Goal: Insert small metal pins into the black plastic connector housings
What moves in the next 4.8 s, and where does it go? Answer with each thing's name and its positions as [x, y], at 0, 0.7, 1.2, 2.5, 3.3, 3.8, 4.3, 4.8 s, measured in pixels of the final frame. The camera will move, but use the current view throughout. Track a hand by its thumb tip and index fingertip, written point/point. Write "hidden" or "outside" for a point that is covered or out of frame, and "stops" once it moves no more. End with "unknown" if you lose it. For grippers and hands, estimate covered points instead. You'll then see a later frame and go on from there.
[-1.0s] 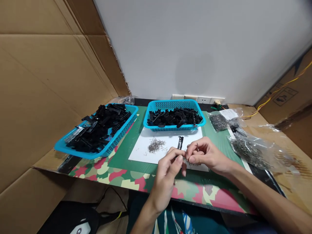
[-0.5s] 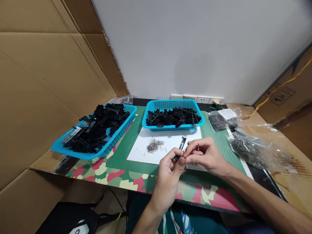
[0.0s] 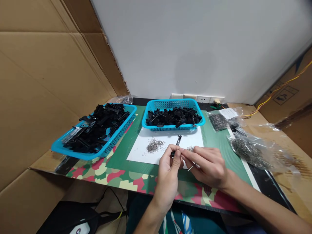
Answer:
black plastic connector housing: [176, 146] [171, 144] [173, 149] [176, 156] stops
thin metal pick tool: [192, 166] [196, 152] [195, 141] [184, 148] [189, 133] [184, 137] stops
left hand: [180, 149]/[183, 155] [180, 147]/[181, 155] [174, 155]/[170, 142] [179, 161]/[182, 151] [178, 162]/[180, 153] [177, 163]/[181, 153] stops
right hand: [187, 157]/[181, 155] [184, 150]/[181, 154] [187, 143]/[187, 147] [184, 149]/[183, 155] [180, 137]/[183, 141] [178, 141]/[181, 145] stops

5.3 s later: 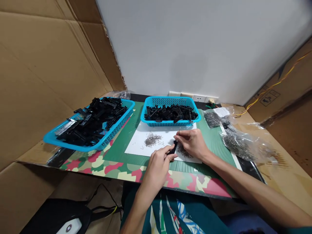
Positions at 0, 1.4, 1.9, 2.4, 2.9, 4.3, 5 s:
black plastic connector housing: [174, 148] [154, 142] [168, 146] [162, 140] [166, 140] [171, 144] [168, 148]
thin metal pick tool: [178, 133] [178, 138] [181, 142] [187, 144] [180, 157] [178, 148] [177, 132]
left hand: [171, 153]/[177, 145] [156, 145]/[161, 145] [166, 149]/[168, 158] [160, 149]/[165, 143] [164, 152]/[163, 134] [167, 150]/[166, 149] [167, 152]/[168, 146]
right hand: [175, 135]/[177, 143] [163, 146]/[166, 147] [168, 153]/[169, 152] [173, 146]/[172, 148] [173, 149]/[170, 154] [175, 144]/[170, 148] [171, 137]/[173, 138]

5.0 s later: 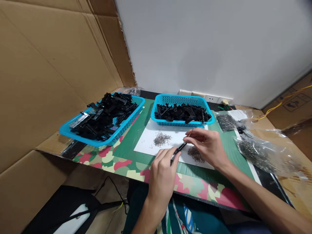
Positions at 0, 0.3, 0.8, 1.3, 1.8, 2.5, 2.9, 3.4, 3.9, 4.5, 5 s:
black plastic connector housing: [179, 149] [176, 152] [177, 152] [188, 122] [193, 111] hidden hidden hidden hidden hidden hidden
black plastic connector housing: hidden hidden hidden hidden hidden hidden hidden hidden hidden [132, 117] [186, 149]
thin metal pick tool: [190, 133] [184, 134] [181, 140] [233, 118] [212, 136] [208, 138] [215, 138] [210, 139] [212, 137] [214, 134] [202, 144]
left hand: [178, 153]/[179, 147] [178, 153]/[180, 148] [176, 153]/[181, 150] [193, 126]/[192, 123] [196, 110]/[196, 110] [113, 118]/[113, 118] [119, 119]/[115, 122] [115, 118]/[116, 119] unknown
right hand: [184, 138]/[185, 139] [177, 141]/[180, 141] [177, 145]/[179, 152] [223, 121]/[222, 116] [211, 137]/[208, 143] [203, 139]/[208, 144] [208, 142]/[211, 142] [208, 140]/[204, 142] [206, 140]/[204, 147] [208, 136]/[207, 131] [198, 150]/[197, 144]

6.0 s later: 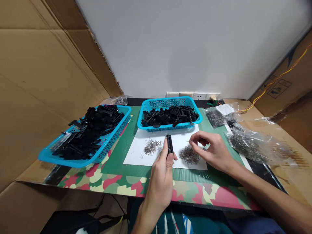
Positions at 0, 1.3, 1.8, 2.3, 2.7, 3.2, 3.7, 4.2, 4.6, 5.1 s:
black plastic connector housing: [170, 146] [178, 151] [178, 152] [178, 152] [178, 152] [178, 152] [178, 152] [178, 152] [177, 151] [161, 145]
thin metal pick tool: [198, 142] [192, 139] [189, 140] [188, 140] [187, 144] [189, 132] [187, 134] [184, 134] [183, 134] [194, 155]
left hand: [172, 152]/[174, 143] [178, 155]/[183, 148] [178, 155]/[182, 148] [178, 156]/[183, 148] [178, 156]/[183, 148] [178, 156]/[183, 148] [178, 156]/[184, 149] [178, 156]/[183, 149] [175, 155]/[179, 148] [160, 154]/[167, 154]
right hand: [193, 143]/[192, 146] [188, 144]/[189, 148] [186, 145]/[186, 147] [184, 144]/[185, 147] [184, 145]/[186, 149] [188, 137]/[181, 141] [179, 135]/[185, 135] [178, 137]/[183, 138] [179, 135]/[184, 137] [186, 165]/[188, 166]

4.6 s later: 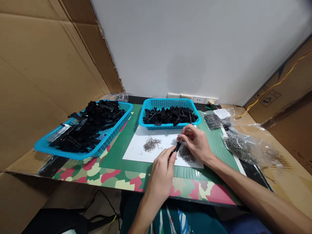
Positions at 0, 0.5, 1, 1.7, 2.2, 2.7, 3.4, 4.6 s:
black plastic connector housing: [176, 148] [162, 141] [147, 139] [151, 143] [161, 145] [166, 146] [167, 144] [171, 150]
thin metal pick tool: [183, 133] [193, 153] hidden hidden [183, 149] [187, 152] [188, 155] [186, 168]
left hand: [175, 151]/[178, 146] [161, 150]/[167, 151] [150, 148]/[156, 147] [154, 150]/[161, 148] [166, 155]/[170, 154] [168, 154]/[170, 160] [167, 155]/[171, 150] [175, 161]/[169, 148]
right hand: [180, 133]/[184, 135] [185, 162]/[187, 163] [176, 151]/[172, 150] [173, 153]/[171, 152] [171, 151]/[168, 153] [174, 154]/[169, 153] [177, 151]/[176, 153] [178, 159]/[177, 164]

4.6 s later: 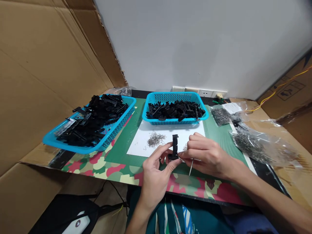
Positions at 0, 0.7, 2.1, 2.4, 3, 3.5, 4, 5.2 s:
black plastic connector housing: [175, 147] [177, 148] [173, 152] [173, 155] [172, 154] [173, 144] [183, 108] hidden
thin metal pick tool: [192, 166] [191, 167] hidden [180, 137] [179, 141] [200, 125] [196, 133] [194, 142]
left hand: [180, 158]/[173, 144] [182, 159]/[179, 145] [172, 155]/[173, 157] [173, 156]/[175, 158] [172, 156]/[174, 160] [168, 150]/[168, 147] [185, 110]/[186, 106] [120, 113]/[116, 108]
right hand: [183, 157]/[181, 161] [183, 157]/[182, 164] [182, 141]/[177, 143] [173, 144]/[175, 144] [173, 147]/[175, 153] [197, 128]/[189, 124] [197, 134]/[195, 136] [208, 136]/[205, 132]

